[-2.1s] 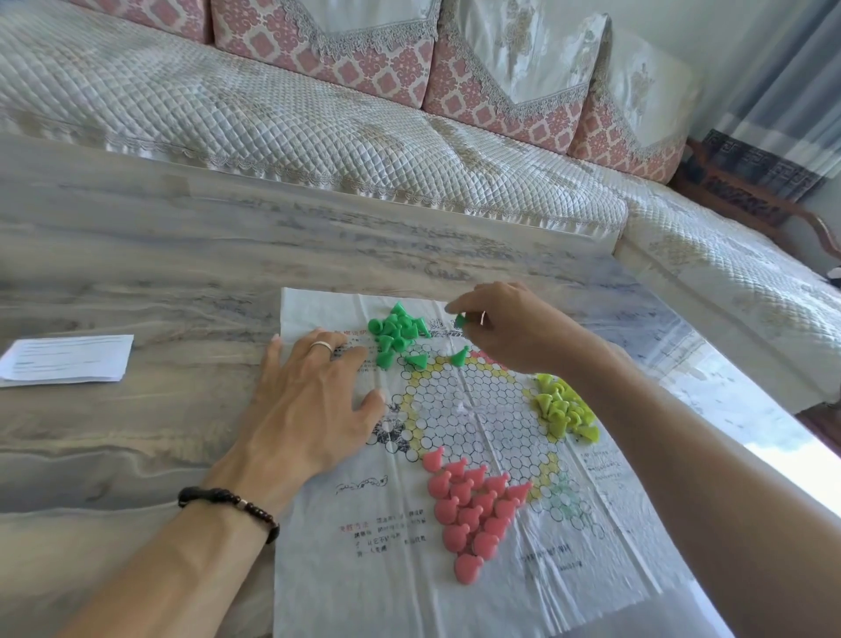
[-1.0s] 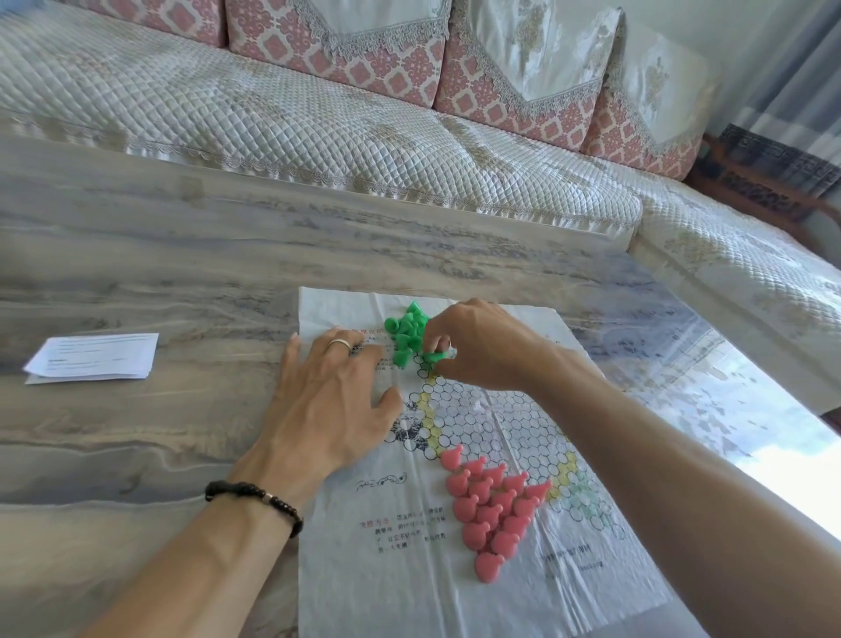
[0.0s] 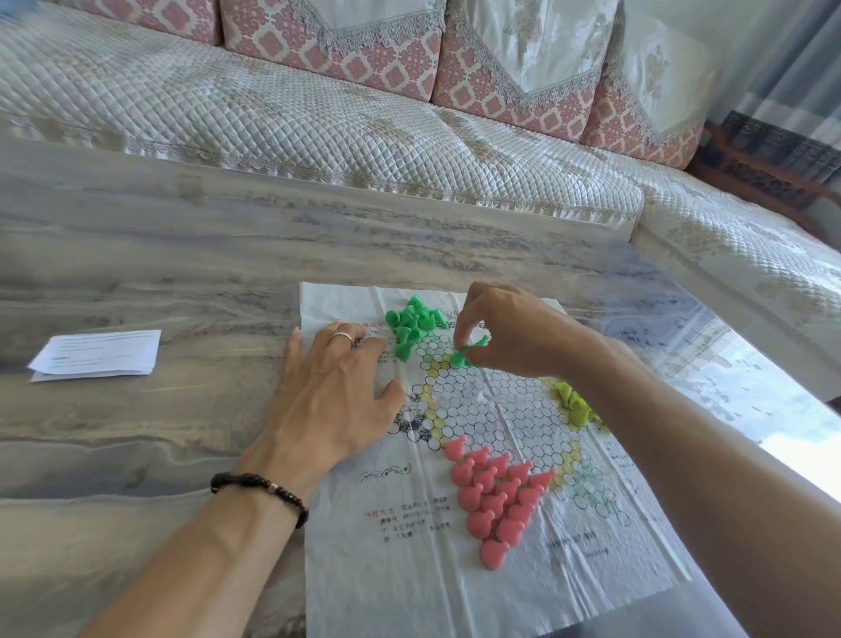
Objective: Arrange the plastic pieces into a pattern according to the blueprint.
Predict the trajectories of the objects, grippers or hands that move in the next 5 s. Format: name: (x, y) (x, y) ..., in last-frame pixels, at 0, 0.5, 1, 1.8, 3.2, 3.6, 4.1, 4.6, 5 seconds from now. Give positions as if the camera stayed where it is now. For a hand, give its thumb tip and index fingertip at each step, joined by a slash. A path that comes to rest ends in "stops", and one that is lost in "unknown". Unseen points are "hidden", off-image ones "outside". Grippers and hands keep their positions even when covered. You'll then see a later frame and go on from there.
green cone piece: hidden hidden hidden (434, 350) (445, 370) stops
left hand: (404, 369)/(387, 330) (404, 371)/(385, 333) (403, 373)/(384, 334) (403, 369)/(387, 331) (401, 369)/(378, 338) (398, 374)/(375, 334) (366, 393)/(348, 347) (364, 389)/(341, 347) (361, 389)/(341, 349)
right hand: (458, 352)/(451, 345) (469, 356)/(455, 344) (450, 369)/(442, 343) (437, 332)/(425, 336) (393, 330)/(388, 324) (428, 296)/(421, 299) (446, 324)/(430, 321) (429, 363)/(414, 361) (439, 303)/(419, 299)

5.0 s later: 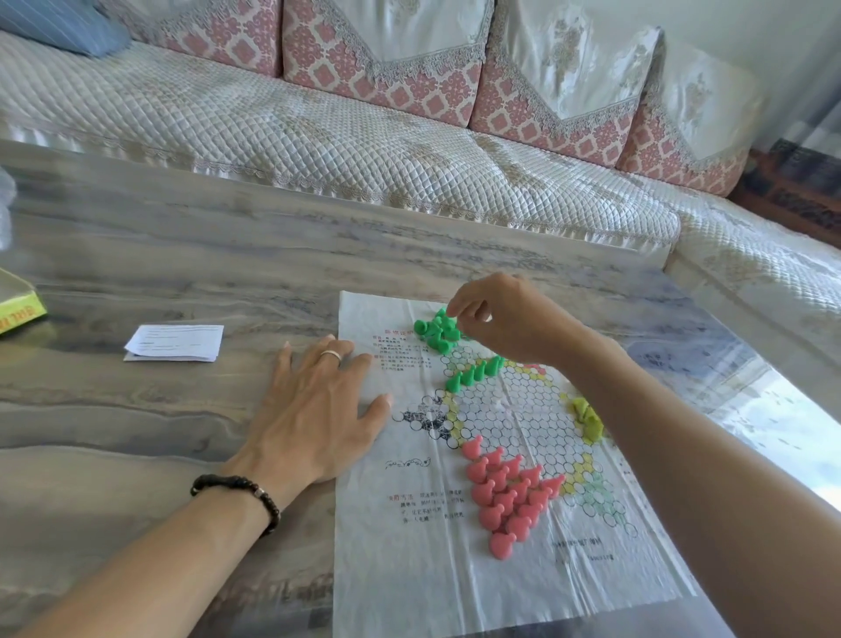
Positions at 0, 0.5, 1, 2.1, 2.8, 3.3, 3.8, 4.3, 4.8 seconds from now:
green cone piece: hidden hidden hidden hidden hidden (471, 301) (477, 342) (473, 356) (473, 358)
right hand: (464, 315)/(446, 311) (452, 335)/(450, 338) (435, 317)/(437, 332) (492, 331)/(480, 335) (467, 323)/(459, 310) (483, 297)/(474, 307) (490, 321)/(475, 331) (481, 339)/(474, 347) (462, 316)/(453, 308)

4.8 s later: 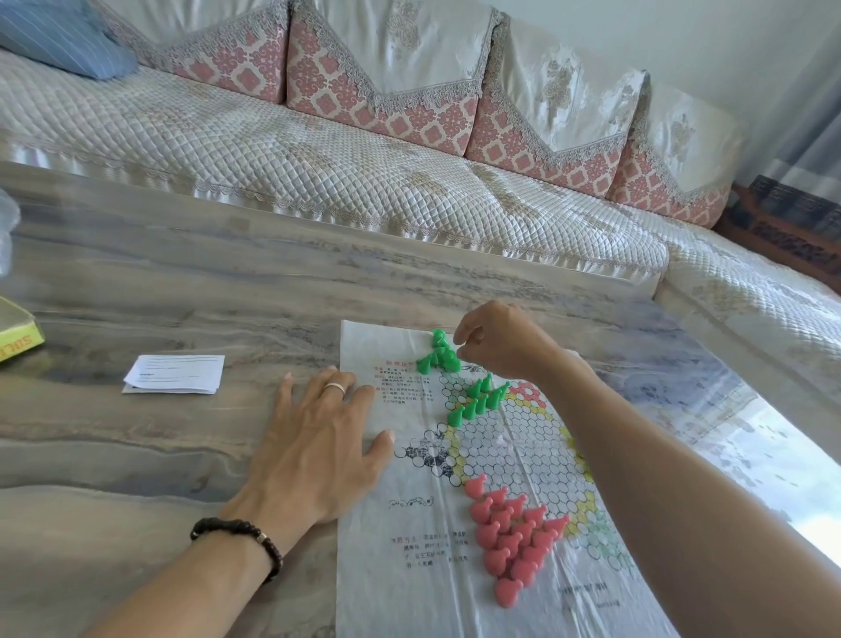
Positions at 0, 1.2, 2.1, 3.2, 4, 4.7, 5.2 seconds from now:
right hand: (463, 348)/(454, 340) (459, 379)/(459, 376) (457, 378)/(455, 379) (453, 349)/(436, 350) (450, 388)/(447, 387) (440, 370)/(443, 375) (439, 348)/(428, 353)

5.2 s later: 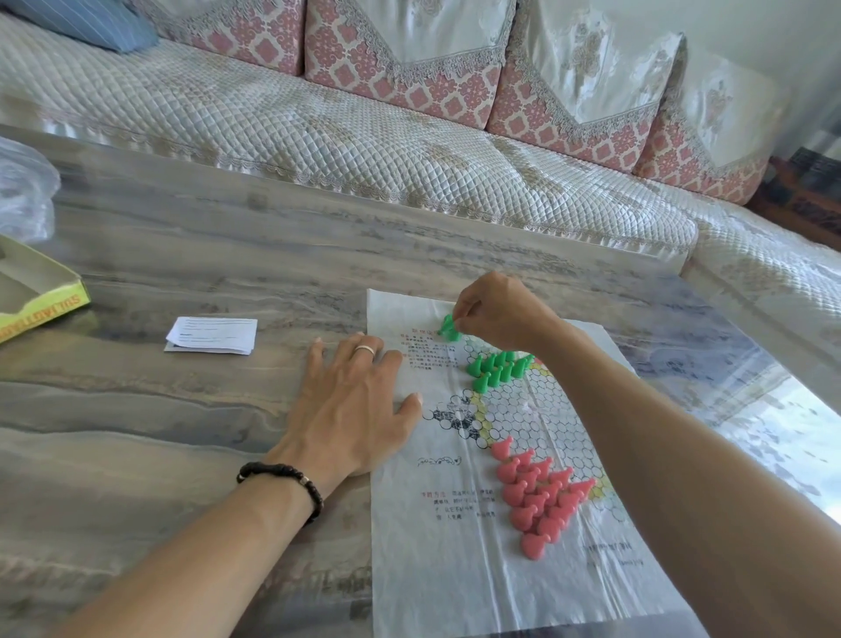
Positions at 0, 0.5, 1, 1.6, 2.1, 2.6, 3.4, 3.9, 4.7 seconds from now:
green cone piece: hidden hidden hidden hidden (476, 306) (476, 306) (477, 305) (481, 305) (473, 359)
right hand: (464, 317)/(454, 322) (499, 329)/(495, 331) (495, 322)/(491, 327) (467, 319)/(466, 317) (475, 317)/(482, 320) (488, 333)/(485, 339) (481, 306)/(484, 311) (505, 298)/(493, 318) (475, 342)/(476, 341)

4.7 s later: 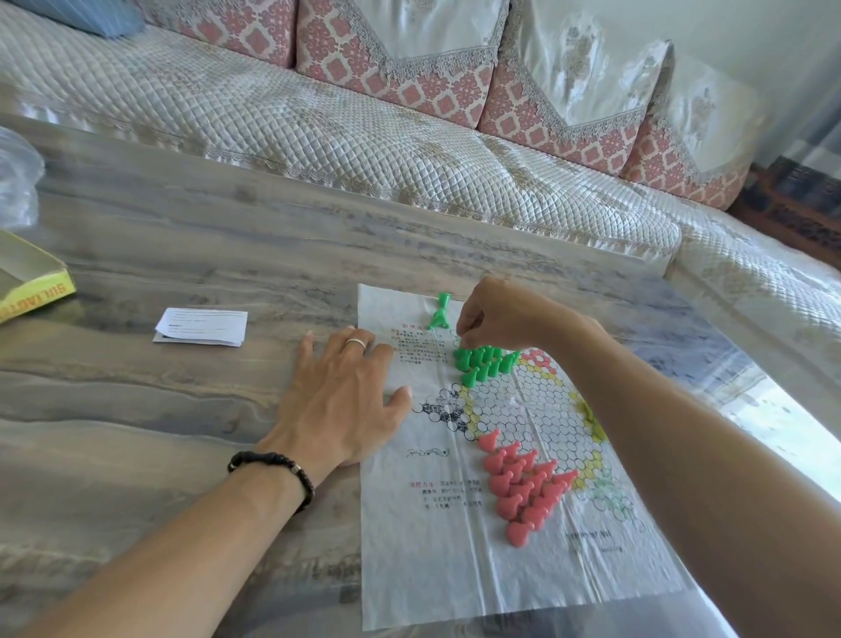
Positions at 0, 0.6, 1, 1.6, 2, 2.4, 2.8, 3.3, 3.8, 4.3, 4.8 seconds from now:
green cone piece: hidden hidden (437, 294) (470, 334) stops
green cone piece: (439, 318) (439, 318) (439, 318) (439, 318) (439, 318) (439, 318) (434, 315) (455, 316) (457, 342) stops
right hand: (464, 338)/(465, 336) (447, 320)/(423, 311) (441, 300)/(440, 299) (469, 327)/(467, 327) (465, 321)/(471, 325) (442, 308)/(454, 311) (438, 314)/(435, 312) (472, 303)/(456, 314) (460, 332)/(458, 330) (465, 291)/(466, 295) (443, 297)/(445, 299)

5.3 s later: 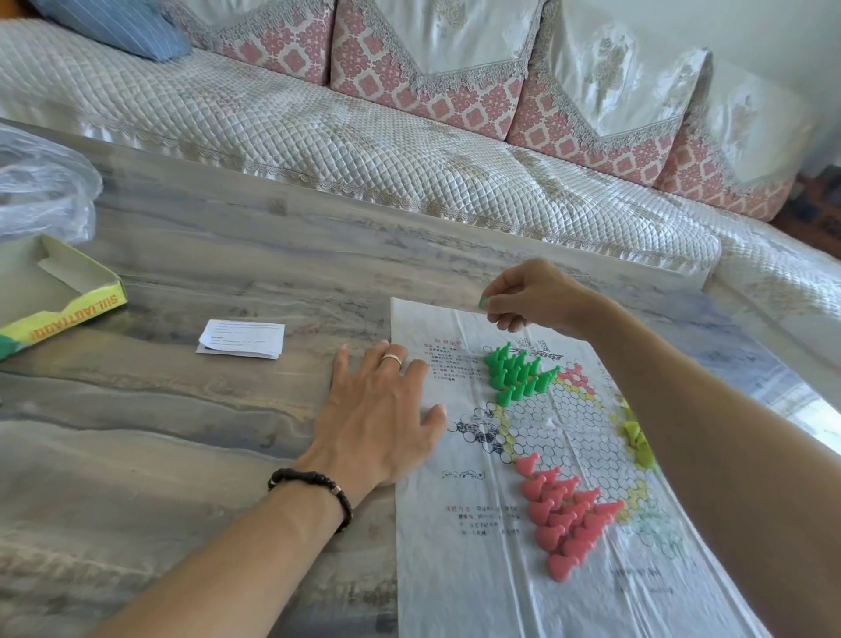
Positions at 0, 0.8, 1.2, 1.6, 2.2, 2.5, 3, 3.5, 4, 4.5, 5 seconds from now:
green cone piece: (484, 304) (493, 346) stops
left hand: (444, 397)/(423, 359) (444, 398)/(422, 362) (444, 397)/(422, 361) (448, 396)/(425, 355) (460, 403)/(437, 353) (483, 428)/(451, 380) outside/(667, 534) outside/(735, 560) outside/(735, 559) outside/(730, 558) outside/(720, 552)
right hand: (487, 307)/(485, 307) (490, 336)/(492, 335) (490, 341)/(492, 340) (491, 337)/(496, 337) (501, 324)/(512, 329) (567, 374)/(560, 378) (764, 505)/(745, 510) (757, 495)/(737, 483) (678, 445)/(655, 448) (628, 393)/(610, 392) (637, 404)/(630, 401)

